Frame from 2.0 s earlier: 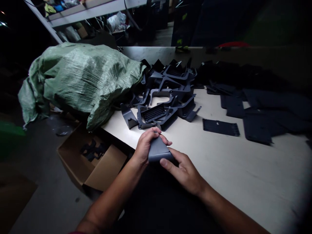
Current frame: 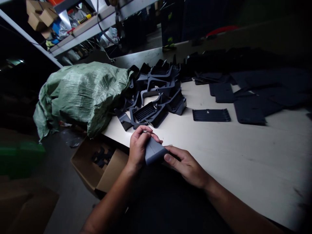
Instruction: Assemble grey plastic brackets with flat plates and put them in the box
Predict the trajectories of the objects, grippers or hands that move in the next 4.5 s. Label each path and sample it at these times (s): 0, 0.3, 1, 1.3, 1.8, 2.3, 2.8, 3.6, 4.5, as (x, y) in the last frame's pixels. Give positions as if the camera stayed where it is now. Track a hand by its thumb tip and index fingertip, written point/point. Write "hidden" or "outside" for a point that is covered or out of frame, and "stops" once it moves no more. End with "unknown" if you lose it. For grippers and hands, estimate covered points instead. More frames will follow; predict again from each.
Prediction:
grey bracket with fitted plate: (155, 151) (171, 154) (178, 153) (170, 153) (162, 148) (156, 146) (152, 140) (152, 131) (148, 138)
left hand: (152, 133)/(151, 131) (161, 129)/(162, 129) (169, 121)/(174, 129) (161, 124)/(165, 133) (153, 121)/(158, 127) (150, 120)/(152, 127) (139, 124)/(143, 125) (144, 136)/(143, 141) (146, 127)/(147, 126)
right hand: (164, 154)/(156, 151) (181, 142)/(169, 143) (175, 152)/(169, 143) (164, 150)/(162, 144) (155, 146)/(155, 143) (147, 143)/(150, 140) (157, 132)/(160, 134) (164, 125)/(162, 132) (153, 138)/(148, 133)

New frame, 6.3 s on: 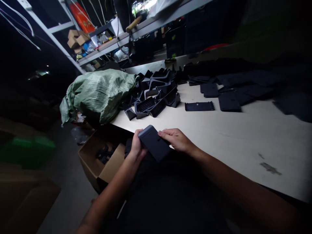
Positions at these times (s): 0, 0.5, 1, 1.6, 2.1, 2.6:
grey bracket with fitted plate: (154, 143) (108, 147) hidden hidden hidden hidden
right hand: (156, 132)/(157, 141) (158, 124)/(160, 128) unknown

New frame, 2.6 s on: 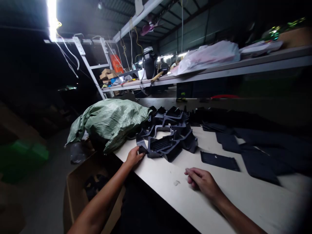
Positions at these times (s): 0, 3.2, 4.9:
grey angled plastic bracket: (142, 147) (159, 159) (153, 170)
flat grey plastic plate: (220, 161) (220, 161) (220, 169)
left hand: (145, 154)/(143, 150) (168, 161)/(166, 165) (155, 168)/(155, 179)
right hand: (186, 168)/(185, 176) (178, 177)/(177, 182) (228, 181)/(218, 170)

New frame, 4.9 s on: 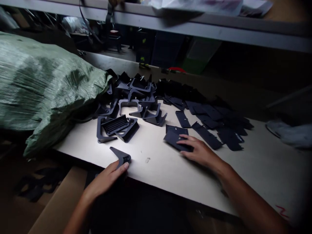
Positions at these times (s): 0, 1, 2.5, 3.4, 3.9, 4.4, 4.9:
grey angled plastic bracket: (122, 158) (119, 164) (119, 161) (114, 164) (113, 168) (111, 150) (117, 160)
flat grey plastic plate: (177, 138) (148, 154) (122, 173) (121, 177) (122, 175) (101, 158) (105, 182)
left hand: (127, 163)/(127, 172) (100, 154)/(122, 145) (110, 159)/(125, 146) (104, 140)/(108, 142) (108, 149)/(113, 160) (94, 156)/(96, 162) (96, 158)/(109, 162)
right hand: (184, 148)/(178, 141) (150, 167)/(150, 150) (125, 167)/(125, 166) (137, 162)/(134, 167) (127, 153)/(138, 165) (130, 145)/(133, 148) (115, 181)/(115, 181)

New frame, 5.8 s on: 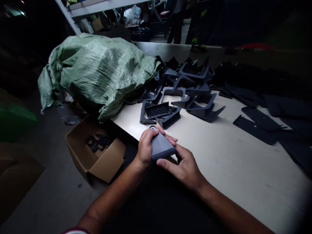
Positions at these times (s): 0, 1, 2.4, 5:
grey angled plastic bracket: (160, 145) (153, 148) (160, 143) (144, 145)
flat grey plastic plate: (164, 155) (160, 159) (170, 154) (148, 156)
left hand: (159, 129)/(163, 133) (152, 131)/(154, 134) (151, 130)/(152, 134) (139, 132)/(143, 132)
right hand: (158, 158)/(159, 137) (170, 152)/(160, 148) (176, 143)/(169, 146) (156, 153)/(150, 148)

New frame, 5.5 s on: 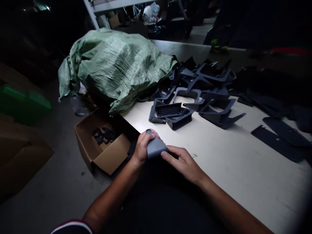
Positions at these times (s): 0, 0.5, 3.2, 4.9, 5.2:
green woven sack: (118, 65) (118, 65) (118, 65) hidden (104, 54)
right hand: (161, 153)/(155, 152) (157, 147)/(153, 149) (158, 133)/(160, 142) (196, 100)/(195, 95) (212, 80)/(218, 71)

